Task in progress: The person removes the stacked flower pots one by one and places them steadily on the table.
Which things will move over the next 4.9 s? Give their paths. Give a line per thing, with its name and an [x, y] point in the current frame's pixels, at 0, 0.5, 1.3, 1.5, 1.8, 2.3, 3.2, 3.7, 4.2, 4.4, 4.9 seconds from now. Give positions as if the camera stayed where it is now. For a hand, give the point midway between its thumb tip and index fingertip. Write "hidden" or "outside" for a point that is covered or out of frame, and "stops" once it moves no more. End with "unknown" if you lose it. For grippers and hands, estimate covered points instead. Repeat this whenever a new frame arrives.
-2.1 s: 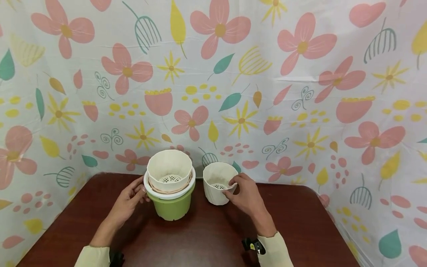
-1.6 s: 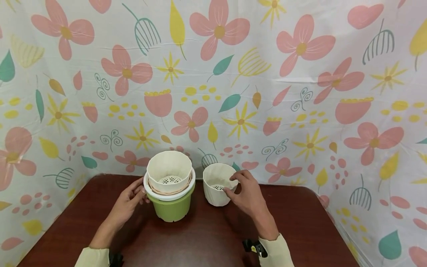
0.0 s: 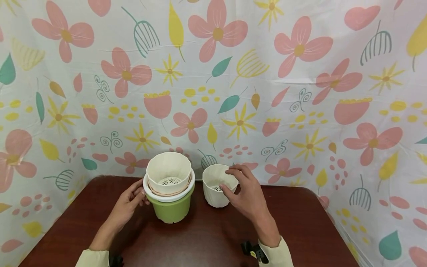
right hand: [229, 180] [228, 179] [221, 178] [218, 177] [215, 177] [209, 178] [198, 180] [193, 182] [188, 184] [186, 185] [182, 187]

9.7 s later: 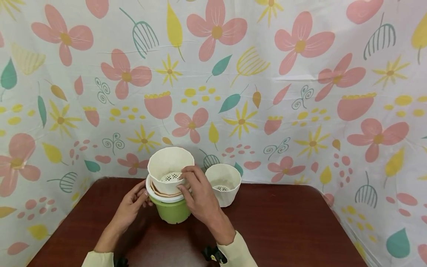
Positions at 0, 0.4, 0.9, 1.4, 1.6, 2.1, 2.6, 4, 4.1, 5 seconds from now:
cream ribbed plastic flower pot: [171, 170] [171, 169] [173, 167] [174, 165] [175, 164] [177, 163] [180, 161] [188, 159] [189, 159] [198, 160]
right hand: [185, 183] [187, 182] [188, 180] [190, 179] [190, 178] [192, 177] [195, 177] [203, 177] [203, 177] [213, 180]

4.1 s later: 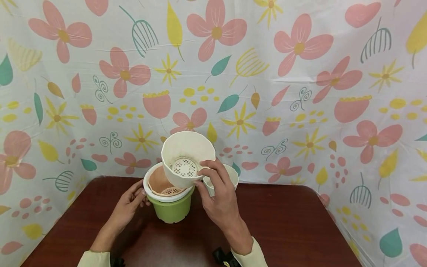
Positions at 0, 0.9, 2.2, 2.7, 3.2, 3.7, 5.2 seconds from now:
cream ribbed plastic flower pot: [188, 159] [197, 161] [213, 162] [222, 160] [232, 160] [238, 162] [256, 167]
right hand: [202, 177] [211, 180] [227, 183] [236, 183] [246, 183] [253, 185] [270, 187]

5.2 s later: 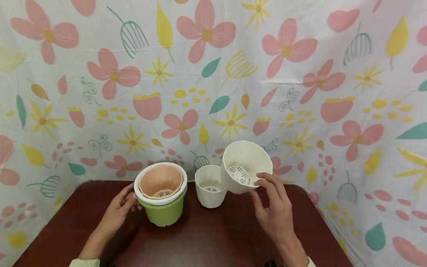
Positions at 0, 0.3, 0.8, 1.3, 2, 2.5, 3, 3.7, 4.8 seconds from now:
cream ribbed plastic flower pot: [246, 167] [249, 166] [257, 165] [260, 165] [264, 168] [263, 171] [260, 174] [259, 177] [257, 181]
right hand: [260, 186] [263, 186] [268, 184] [271, 183] [275, 187] [274, 188] [272, 189] [270, 192] [268, 195]

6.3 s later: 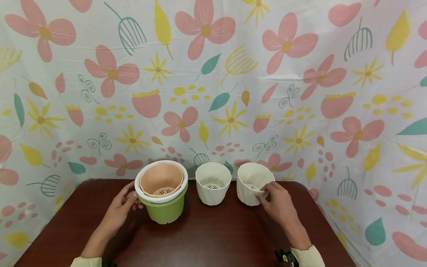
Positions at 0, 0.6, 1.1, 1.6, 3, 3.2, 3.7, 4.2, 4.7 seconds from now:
right hand: [266, 195] [264, 196] [263, 195] [261, 195] [263, 188] [262, 187] [260, 187] [255, 186] [250, 184]

